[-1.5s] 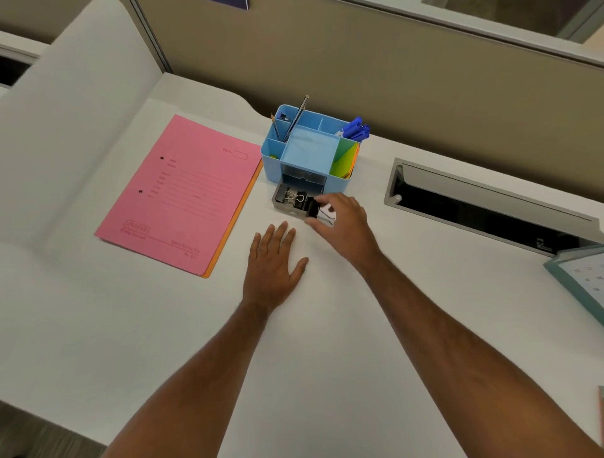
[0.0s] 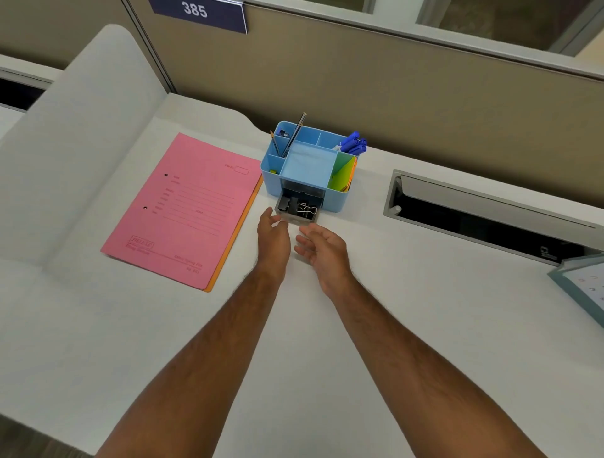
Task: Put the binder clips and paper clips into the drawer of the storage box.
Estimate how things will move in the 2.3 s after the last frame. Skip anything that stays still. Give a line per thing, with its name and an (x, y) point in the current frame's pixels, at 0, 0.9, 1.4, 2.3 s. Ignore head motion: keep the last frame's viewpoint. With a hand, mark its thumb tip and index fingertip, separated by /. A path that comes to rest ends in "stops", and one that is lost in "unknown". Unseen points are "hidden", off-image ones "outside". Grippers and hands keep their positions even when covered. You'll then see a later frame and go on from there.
left hand: (281, 220)/(272, 207) (287, 214)/(278, 193) (283, 222)/(281, 199) (289, 201)/(288, 191)
right hand: (307, 229)/(307, 225) (304, 214)/(305, 195) (304, 212)/(300, 191) (318, 216)/(320, 204)

